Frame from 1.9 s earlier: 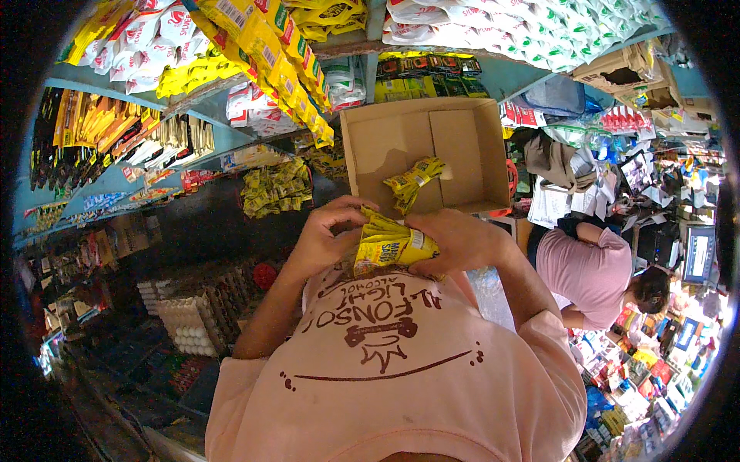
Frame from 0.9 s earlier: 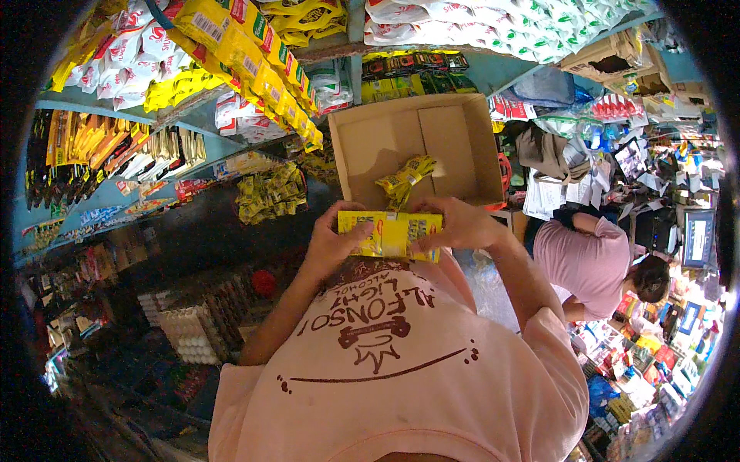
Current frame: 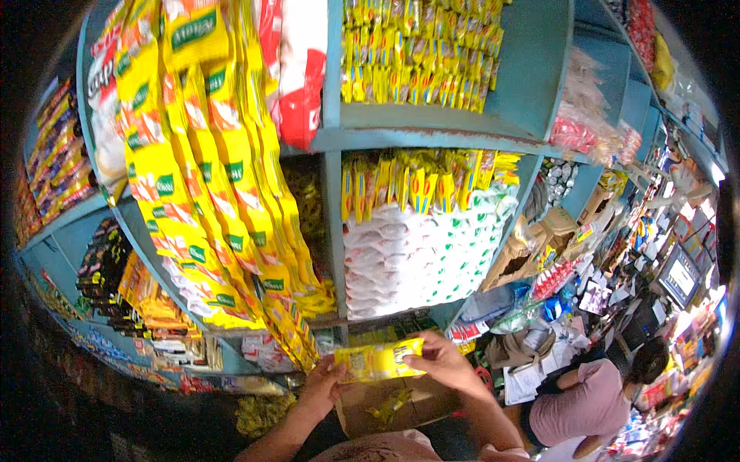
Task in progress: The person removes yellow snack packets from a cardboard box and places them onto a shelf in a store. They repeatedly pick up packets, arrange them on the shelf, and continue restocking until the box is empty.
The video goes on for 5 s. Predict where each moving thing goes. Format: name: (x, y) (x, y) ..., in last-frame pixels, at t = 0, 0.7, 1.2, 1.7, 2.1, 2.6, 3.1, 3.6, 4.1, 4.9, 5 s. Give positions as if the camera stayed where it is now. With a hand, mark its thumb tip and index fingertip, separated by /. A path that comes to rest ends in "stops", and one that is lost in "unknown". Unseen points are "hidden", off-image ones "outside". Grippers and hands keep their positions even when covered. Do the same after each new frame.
bundle of yellow Magic Sarap sachets: (379, 360) (371, 94) (378, 91) (378, 93) (373, 94) (376, 94) (373, 90) (369, 94) hidden hidden hidden
bundle of yellow Magic Sarap sachets: (392, 405) (392, 405) (392, 405) (392, 405) (392, 405) (392, 405) (392, 405) (392, 405) (392, 405) (371, 412) (374, 419)
left hand: (345, 368)/(344, 356) (367, 374)/(371, 368) (356, 385)/(360, 386) (345, 385)/(349, 385) (346, 388)/(350, 390) (355, 395)/(360, 394) (358, 397)/(363, 399) (370, 397)/(374, 400) (357, 407)/(359, 407) (358, 416)/(352, 387) (353, 415)/(352, 396)
right hand: (408, 362)/(410, 342) (349, 90)/(409, 61) (354, 109)/(391, 97) (352, 106)/(392, 94) (367, 97)/(396, 98) (372, 95)/(392, 95) (372, 95)/(387, 99) (370, 96)/(386, 96) (394, 218)/(405, 209) (386, 427)/(371, 404) (390, 424)/(374, 403)

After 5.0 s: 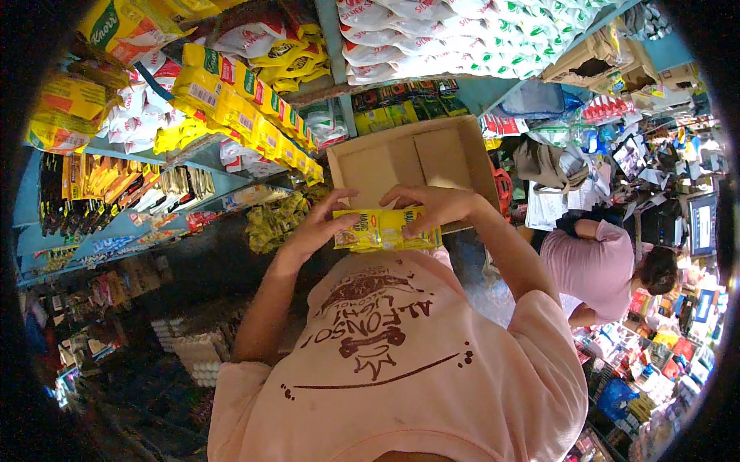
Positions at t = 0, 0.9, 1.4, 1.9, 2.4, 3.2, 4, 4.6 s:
bundle of yellow Magic Sarap sachets: (386, 229) (379, 234) (375, 232) (386, 242) (353, 272) (360, 287) (355, 286) (362, 262)
left hand: (359, 225)/(357, 197) (388, 251)/(380, 226) (393, 284)/(377, 225) (400, 292)/(375, 228) (340, 313)/(358, 253) (347, 319)/(368, 270) (322, 300)/(312, 273) (345, 278)/(342, 267)
right hand: (405, 238)/(386, 205) (402, 213)/(410, 197) (409, 200)/(407, 204) (416, 197)/(418, 208) (406, 248)/(398, 228) (415, 261)/(412, 253) (397, 302)/(378, 265) (402, 283)/(391, 242)

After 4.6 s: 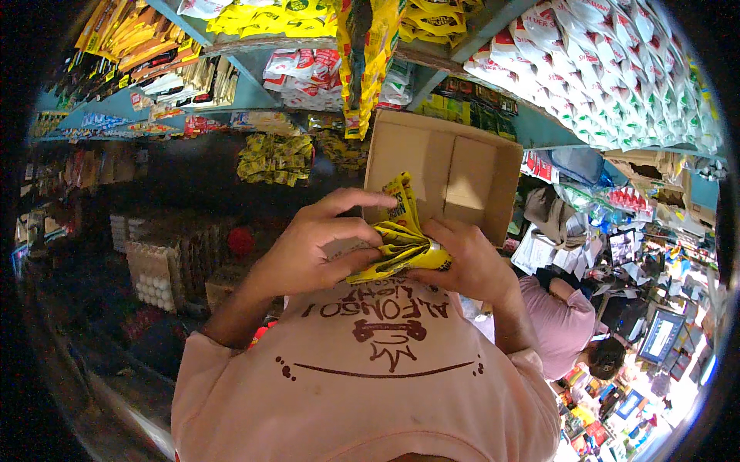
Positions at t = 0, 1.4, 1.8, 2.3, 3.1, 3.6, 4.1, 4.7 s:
bundle of yellow Magic Sarap sachets: (399, 245) (396, 238) (395, 234) (390, 250) (384, 261) (390, 261) (392, 256) (389, 251)
left hand: (371, 253)/(375, 241) (352, 225)/(363, 189) (347, 223)/(360, 187) (353, 236)/(367, 207) (341, 259)/(373, 229) (340, 249)/(362, 224) (348, 226)/(359, 215) (352, 210)/(356, 207)
right hand: (415, 276)/(420, 232) (445, 278)/(425, 214) (455, 259)/(453, 233) (440, 248)/(437, 245) (432, 252)/(433, 247) (443, 255)/(448, 252) (444, 256)/(444, 251) (441, 252)/(439, 249)

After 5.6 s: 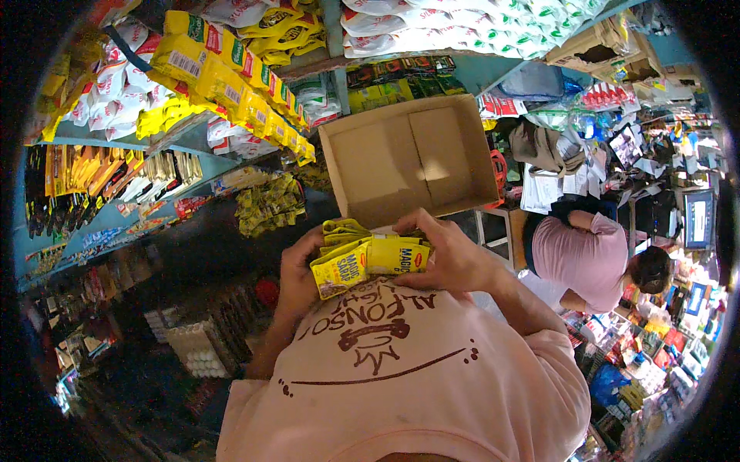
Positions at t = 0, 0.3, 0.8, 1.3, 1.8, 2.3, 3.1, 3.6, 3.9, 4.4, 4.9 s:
bundle of yellow Magic Sarap sachets: (369, 256) (366, 257) (372, 255) (381, 166) hidden hidden hidden hidden hidden hidden hidden
left hand: (349, 260)/(341, 241) (329, 257)/(327, 249) (322, 258)/(326, 244) (365, 194)/(354, 148) unknown
right hand: (401, 280)/(403, 228) (398, 282)/(392, 232) (411, 278)/(400, 229) (405, 167)/(402, 145) unknown

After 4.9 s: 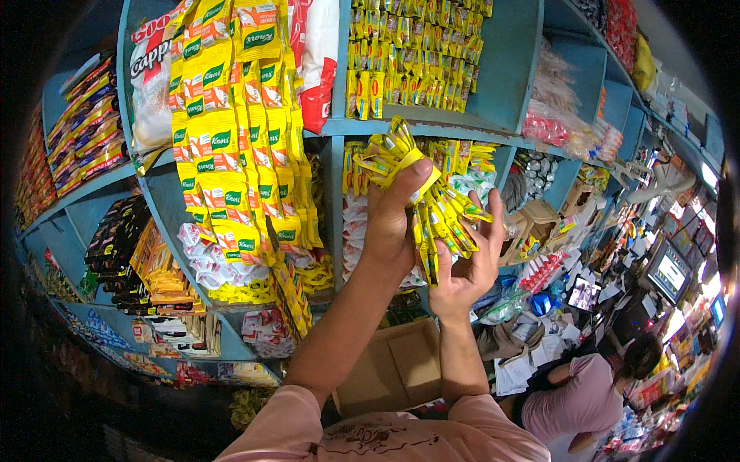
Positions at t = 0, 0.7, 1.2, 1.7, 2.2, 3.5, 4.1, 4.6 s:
bundle of yellow Magic Sarap sachets: (422, 191) (449, 194) (453, 192) (441, 194) (451, 210) (454, 217) (506, 155) (408, 89)
left hand: (423, 165)/(421, 157) (406, 130)/(435, 120) (443, 152)/(432, 120) (422, 134)/(418, 128) (431, 147)/(433, 149) (487, 180)/(464, 164) (518, 127)/(484, 107) (384, 284)/(376, 262)
right hand: (441, 238)/(457, 217) (472, 238)/(486, 216) (464, 239)/(485, 214) (449, 257)/(479, 217) (483, 238)/(501, 228) (442, 247)/(461, 227) (473, 189)/(502, 182) (389, 95)/(434, 72)

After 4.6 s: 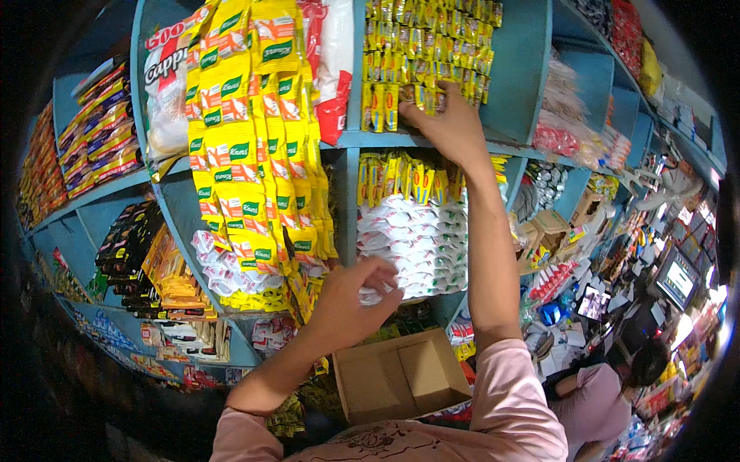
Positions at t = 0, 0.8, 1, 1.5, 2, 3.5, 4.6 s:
brown cardboard box: (400, 377) (400, 377) (400, 377) (400, 377) (400, 377) (471, 393) (432, 436)
left hand: (399, 294)/(391, 273) (399, 346)/(396, 325) (398, 348)/(396, 327) (389, 356)/(387, 335) (315, 397)/(310, 393) (412, 365)/(413, 356) (461, 392)/(487, 366)
right hand: (406, 107)/(449, 84) (401, 122)/(431, 80) (399, 121)/(429, 75) (400, 120)/(436, 97) (452, 323)/(465, 319) (534, 406)/(527, 401) outside

